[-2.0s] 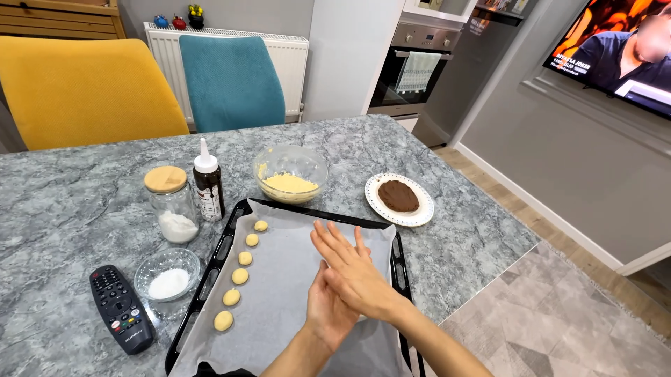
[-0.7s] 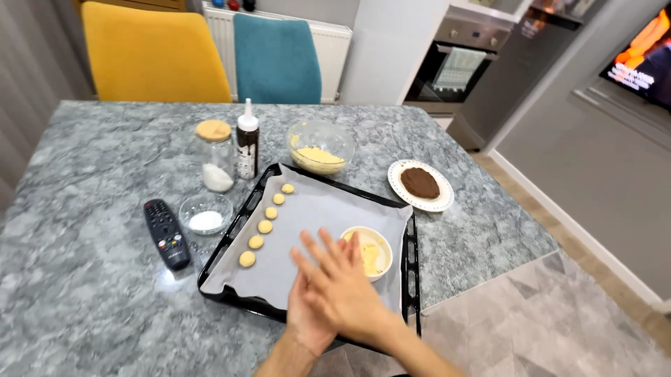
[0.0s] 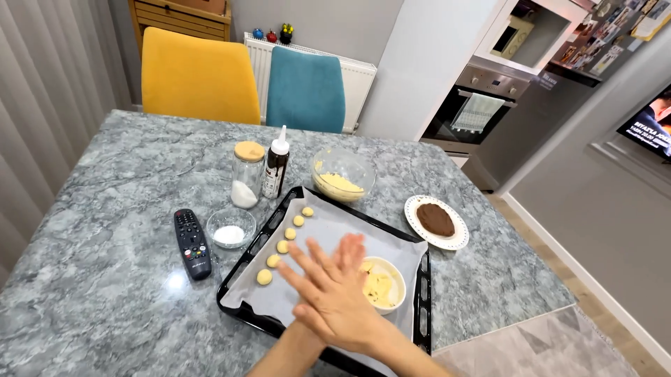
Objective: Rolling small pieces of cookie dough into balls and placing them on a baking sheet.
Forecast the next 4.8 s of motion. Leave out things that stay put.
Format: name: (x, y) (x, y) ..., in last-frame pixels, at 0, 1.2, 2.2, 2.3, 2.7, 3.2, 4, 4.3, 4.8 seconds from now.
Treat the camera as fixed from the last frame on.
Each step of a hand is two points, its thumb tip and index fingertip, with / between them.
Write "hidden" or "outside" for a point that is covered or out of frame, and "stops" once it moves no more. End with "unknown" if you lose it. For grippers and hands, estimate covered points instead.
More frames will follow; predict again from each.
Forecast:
left hand: (316, 260)/(350, 237) (309, 204)/(344, 190) (315, 197)/(354, 190) (316, 197)/(350, 188) (319, 201)/(353, 194) (312, 203)/(344, 192) (311, 191)/(351, 183) (305, 190)/(343, 183) (254, 175)/(279, 161)
right hand: (294, 308)/(281, 265) (290, 225)/(281, 190) (332, 191)/(308, 170) (326, 201)/(307, 179) (329, 204)/(321, 175) (305, 229)/(299, 194) (338, 238)/(336, 214) (332, 244)/(335, 231) (329, 210)/(331, 211)

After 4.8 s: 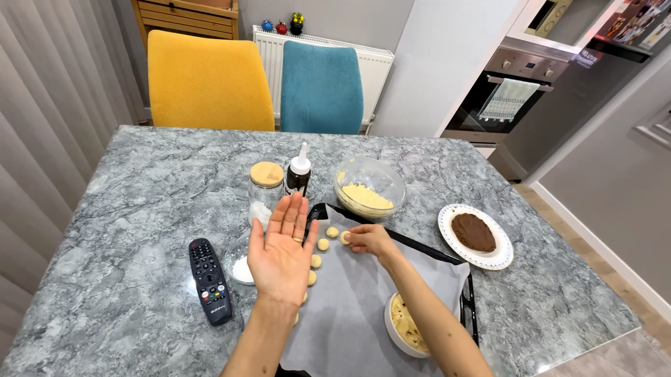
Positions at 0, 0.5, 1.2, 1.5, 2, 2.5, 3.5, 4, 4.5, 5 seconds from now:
pale yellow dough ball: (345, 238) (349, 236) (356, 239) (361, 232) stops
pale yellow dough ball: hidden hidden hidden hidden hidden (404, 308) (395, 300) (389, 303) (401, 300) hidden
left hand: (256, 219)/(286, 200) (265, 220)/(294, 202) (273, 219)/(299, 205) (282, 220)/(308, 208) (357, 260)/(383, 259) (362, 264)/(387, 265) (390, 280)/(404, 278) (366, 275)/(397, 286) (388, 277)/(413, 265) (351, 255)/(390, 245)
right hand: (346, 236)/(347, 234) (348, 233)/(352, 233) (356, 235)/(360, 236) (410, 240)/(408, 233) (413, 329)/(406, 294) (401, 323)/(405, 302) (431, 305)/(431, 289) (436, 312)/(430, 287) (405, 294)/(404, 254) (346, 332)/(345, 292)

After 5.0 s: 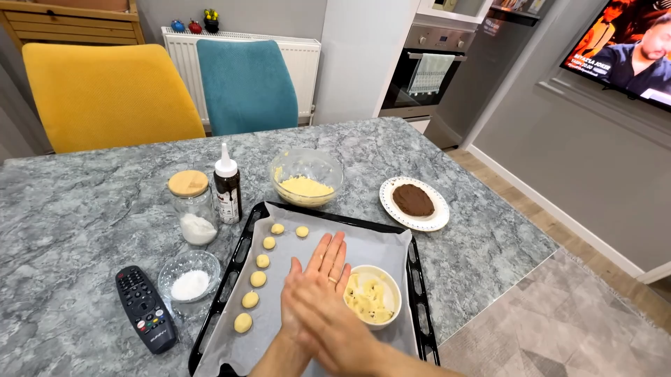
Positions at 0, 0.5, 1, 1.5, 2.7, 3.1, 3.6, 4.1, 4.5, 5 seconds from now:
left hand: (295, 256)/(333, 236) (306, 268)/(347, 252) (315, 269)/(357, 253) (307, 260)/(345, 245) (297, 255)/(335, 239) (301, 258)/(343, 242) (294, 257)/(333, 242) (305, 265)/(350, 251) (294, 258)/(342, 244) (297, 259)/(336, 240)
right hand: (299, 334)/(291, 295) (308, 318)/(298, 284) (315, 306)/(301, 268) (328, 297)/(317, 262) (313, 283)/(305, 241) (311, 271)/(303, 232) (311, 283)/(304, 243) (325, 273)/(307, 232) (322, 281)/(312, 239) (307, 287)/(299, 246)

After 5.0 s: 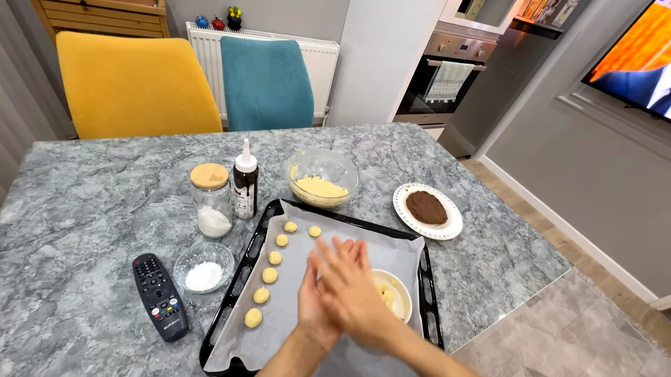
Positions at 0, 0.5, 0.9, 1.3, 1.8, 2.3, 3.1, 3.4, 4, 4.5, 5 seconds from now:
pale yellow dough ball: hidden hidden (344, 311) hidden hidden hidden hidden hidden hidden (327, 292) (331, 249)
left hand: (314, 260)/(353, 244) (316, 268)/(357, 250) (318, 259)/(365, 250) (329, 270)/(373, 259) (328, 267)/(371, 256) (314, 266)/(352, 245) (325, 267)/(365, 255) (318, 269)/(360, 245) (316, 262)/(358, 244) (296, 242)/(343, 223) (243, 231)/(280, 204)
right hand: (323, 288)/(318, 247) (299, 304)/(289, 258) (354, 261)/(317, 233) (322, 269)/(309, 233) (318, 270)/(307, 232) (305, 295)/(294, 253) (314, 274)/(303, 235) (292, 320)/(278, 276) (303, 292)/(294, 249) (341, 295)/(335, 270) (333, 253)/(332, 236)

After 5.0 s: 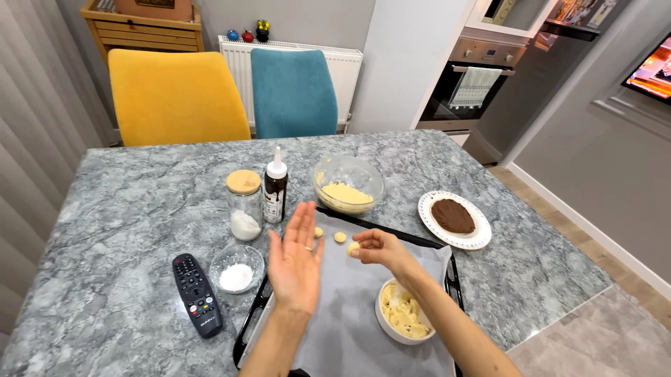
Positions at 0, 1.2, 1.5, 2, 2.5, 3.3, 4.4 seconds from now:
pale yellow dough ball: (353, 249) (327, 250) stops
small lump of cookie dough: hidden hidden hidden (404, 291) (390, 297) (359, 287) (238, 252)
pale yellow dough ball: (301, 256) (301, 256) (301, 256) (301, 256) (301, 256) (301, 256) (284, 265)
left hand: (271, 228)/(305, 204) (328, 246)/(358, 237) (358, 274)/(388, 271) (375, 284)/(387, 273) (388, 302)/(394, 278) (349, 258)/(367, 271) (216, 233)/(226, 218)
right hand: (354, 254)/(353, 237) (403, 323)/(391, 292) (395, 321)/(390, 303) (403, 292)/(396, 288) (395, 298)/(391, 294) (388, 277)/(383, 264) (291, 270)/(291, 256)

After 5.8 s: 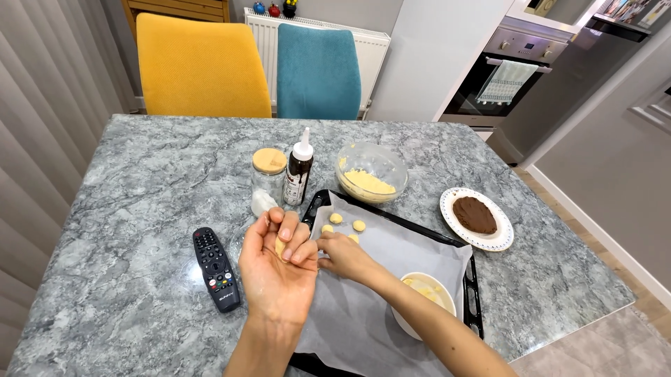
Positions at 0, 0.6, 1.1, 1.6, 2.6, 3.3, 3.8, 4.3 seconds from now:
small lump of cookie dough: (281, 246) (281, 248) (286, 251) (287, 252) (277, 252) (276, 256) (275, 255) (311, 245)
left hand: (265, 216)/(276, 222) (267, 216)/(277, 224) (273, 217)/(282, 225) (274, 218)/(283, 228) (264, 215)/(272, 227) (264, 218)/(273, 230) (261, 217)/(270, 229) (293, 206)/(313, 199)
right hand: (319, 263)/(314, 250) (309, 279)/(299, 264) (336, 303)/(335, 293) (368, 229)/(365, 222) (334, 217)/(337, 208) (325, 236)/(329, 224) (350, 212)/(349, 201) (375, 239)/(369, 214)

